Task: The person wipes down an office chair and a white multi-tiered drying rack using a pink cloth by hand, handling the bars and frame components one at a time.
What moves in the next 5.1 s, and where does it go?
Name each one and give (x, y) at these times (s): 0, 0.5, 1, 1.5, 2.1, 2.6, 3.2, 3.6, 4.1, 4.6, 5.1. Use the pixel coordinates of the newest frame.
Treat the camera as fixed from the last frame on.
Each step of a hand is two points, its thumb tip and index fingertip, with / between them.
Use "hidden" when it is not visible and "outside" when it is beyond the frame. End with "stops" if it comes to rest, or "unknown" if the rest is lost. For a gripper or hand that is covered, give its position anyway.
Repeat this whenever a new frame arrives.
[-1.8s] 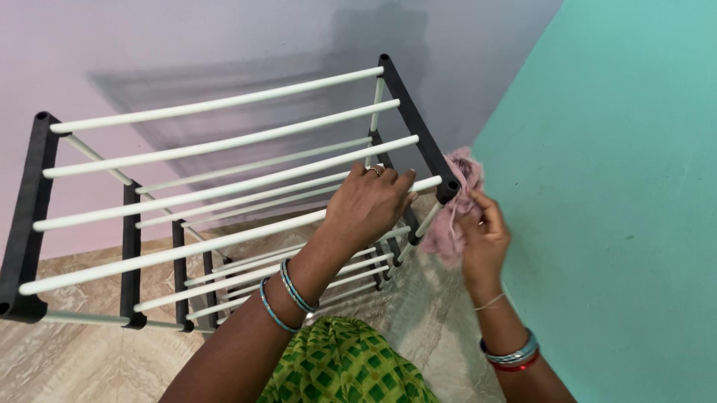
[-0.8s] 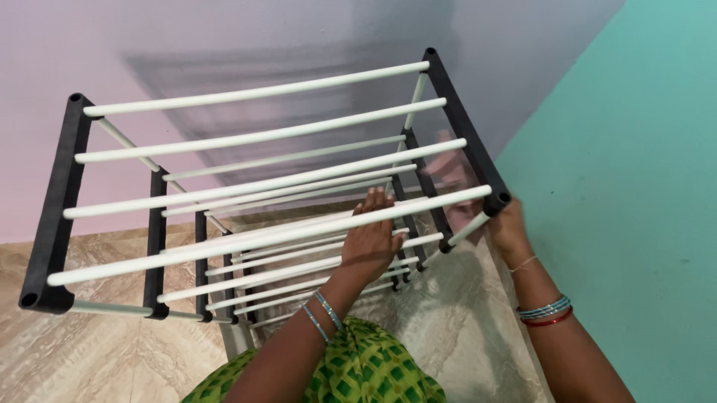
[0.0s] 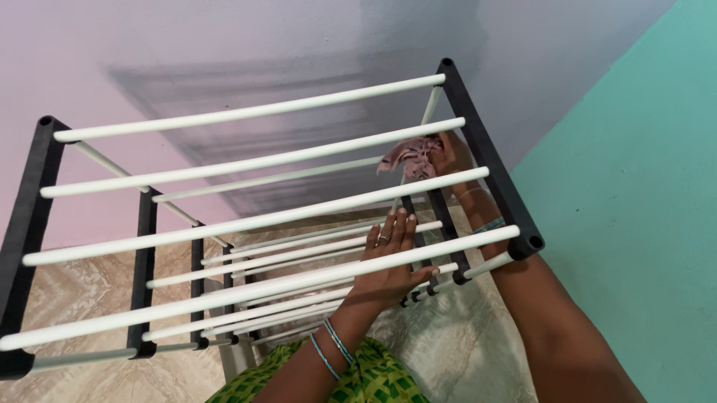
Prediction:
pink cloth: (411, 157) (449, 249) (524, 221) (457, 226) (421, 147) (447, 196) (424, 155) (458, 224) (497, 308) (384, 266) (390, 159)
left hand: (434, 269)/(409, 217) (439, 273)/(415, 221) (439, 270)/(416, 217) (441, 268)/(417, 216) (441, 268)/(417, 215) (443, 267)/(418, 216) (442, 266)/(417, 214) (443, 267)/(418, 219) (420, 286)/(392, 240) (324, 294)/(290, 256) (292, 253)/(262, 224)
right hand: (436, 142)/(432, 122) (477, 257)/(460, 242) (535, 206)/(523, 193) (478, 239)/(470, 227) (432, 144)/(426, 130) (454, 190)/(443, 177) (437, 161)/(423, 145) (477, 240)/(467, 218) (513, 311)/(501, 292) (412, 240)/(401, 222) (394, 156)/(394, 114)

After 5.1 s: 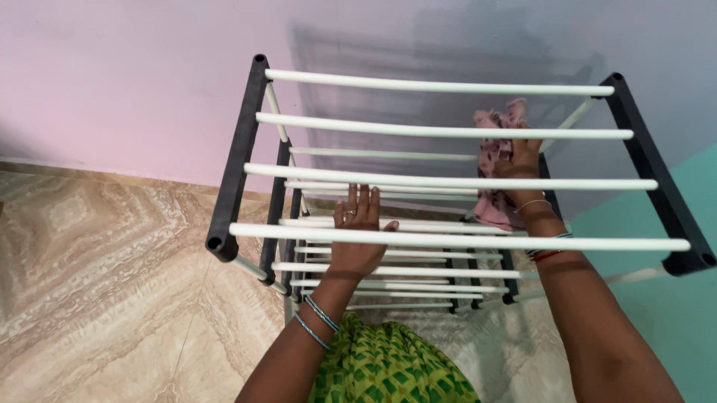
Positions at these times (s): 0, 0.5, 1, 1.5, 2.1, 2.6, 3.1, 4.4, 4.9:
pink cloth: (496, 162) (448, 165) (302, 162) (352, 162) (529, 172) (481, 207) (341, 202) (501, 204) (514, 210)
left hand: (396, 222)/(374, 189) (398, 224)/(376, 190) (354, 212)/(335, 192) (355, 213)/(336, 191) (362, 218)/(342, 192) (370, 225)/(351, 193) (357, 230)/(343, 218) (363, 229)/(343, 206) (366, 238)/(345, 206)
right hand: (502, 160)/(516, 119) (446, 166)/(453, 166) (313, 171)/(301, 149) (354, 149)/(355, 160) (553, 160)/(561, 147) (492, 215)/(494, 201) (347, 204)/(343, 201) (512, 206)/(509, 202) (537, 217)/(540, 192)

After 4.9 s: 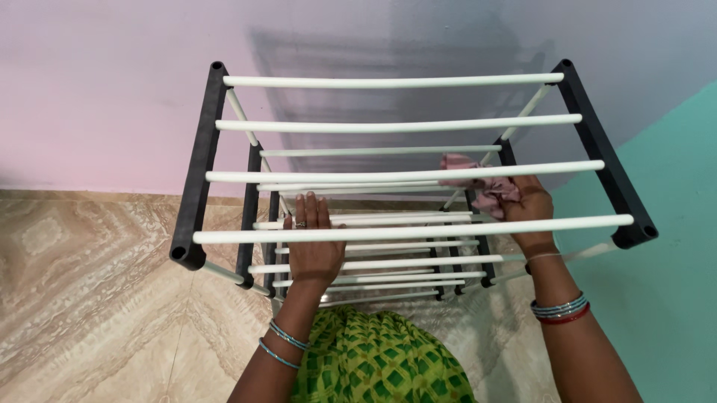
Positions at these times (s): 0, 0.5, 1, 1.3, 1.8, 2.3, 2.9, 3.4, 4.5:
pink cloth: (482, 187) (444, 215) (306, 231) (245, 236) (252, 231) (379, 225) (475, 218) (501, 241) (263, 274)
left hand: (342, 227)/(319, 197) (317, 264)/(274, 240) (308, 278)/(263, 254) (298, 284)/(251, 258) (292, 289)/(254, 259) (292, 288)/(255, 255) (293, 288)/(263, 252) (295, 294)/(270, 252) (280, 312)/(259, 284)
right hand: (503, 191)/(505, 167) (458, 237)/(453, 214) (320, 247)/(313, 232) (243, 238)/(230, 216) (258, 232)/(252, 211) (377, 223)/(379, 219) (493, 219)/(493, 204) (498, 269)/(496, 247) (259, 290)/(247, 246)

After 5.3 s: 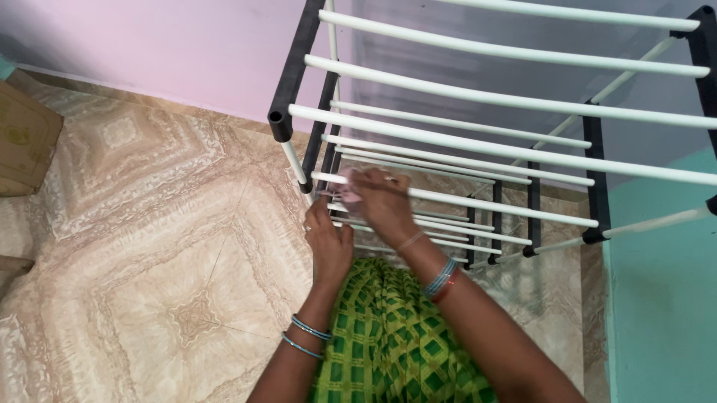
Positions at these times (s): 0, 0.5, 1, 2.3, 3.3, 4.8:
pink cloth: (347, 190) (445, 204) (342, 83) (336, 75) (331, 148) (320, 176)
left hand: (346, 223)/(323, 194) (370, 211)/(347, 181) (359, 194)/(328, 178) (361, 185)/(310, 179) (347, 195)/(301, 178) (316, 194)/(317, 199)
right hand: (341, 202)/(344, 182) (463, 201)/(455, 182) (353, 71)/(355, 56) (341, 75)/(343, 56) (335, 146)/(323, 131) (333, 142)/(326, 128)

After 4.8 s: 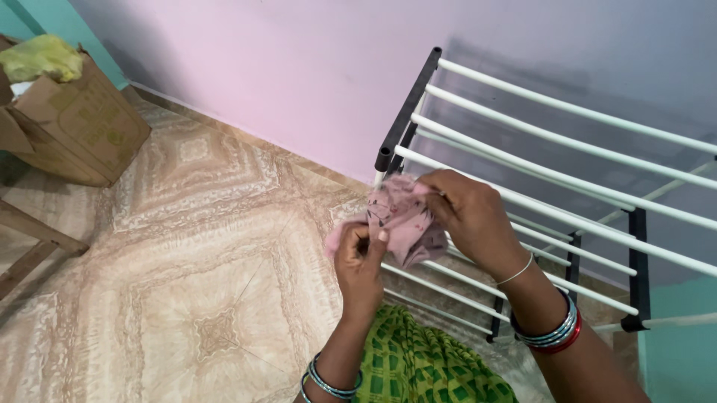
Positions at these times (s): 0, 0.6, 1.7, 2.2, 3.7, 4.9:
pink cloth: (398, 221) (416, 148) (425, 54) (370, 142) (387, 109) (442, 40)
left hand: (387, 235)/(385, 239) (404, 197)/(398, 170) (397, 175)/(399, 165) (394, 176)/(397, 170) (399, 150)/(394, 134) (401, 147)/(387, 127)
right hand: (420, 197)/(417, 186) (442, 135)/(443, 120) (435, 56)/(433, 48) (395, 152)/(388, 141) (399, 136)/(378, 122) (441, 22)/(432, 13)

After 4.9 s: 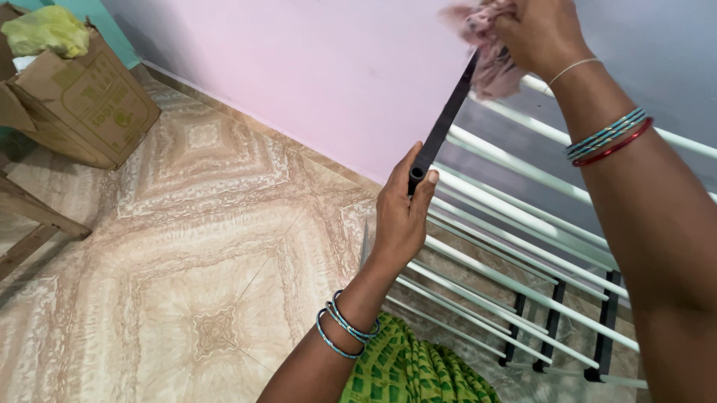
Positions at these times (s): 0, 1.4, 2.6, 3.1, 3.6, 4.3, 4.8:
pink cloth: (488, 47) (506, 74) (414, 174) (406, 216) (397, 215) (410, 187) (378, 244)
left hand: (435, 170)/(418, 143) (421, 208)/(418, 205) (392, 246)/(384, 214) (383, 226)/(377, 209) (392, 219)/(384, 188) (400, 180)/(400, 163) (381, 258)/(375, 234)
right hand: (490, 26)/(481, 15) (478, 74)/(473, 72) (409, 221)/(386, 202) (430, 228)/(422, 208) (395, 220)/(402, 194) (421, 195)/(431, 175) (392, 263)/(389, 241)

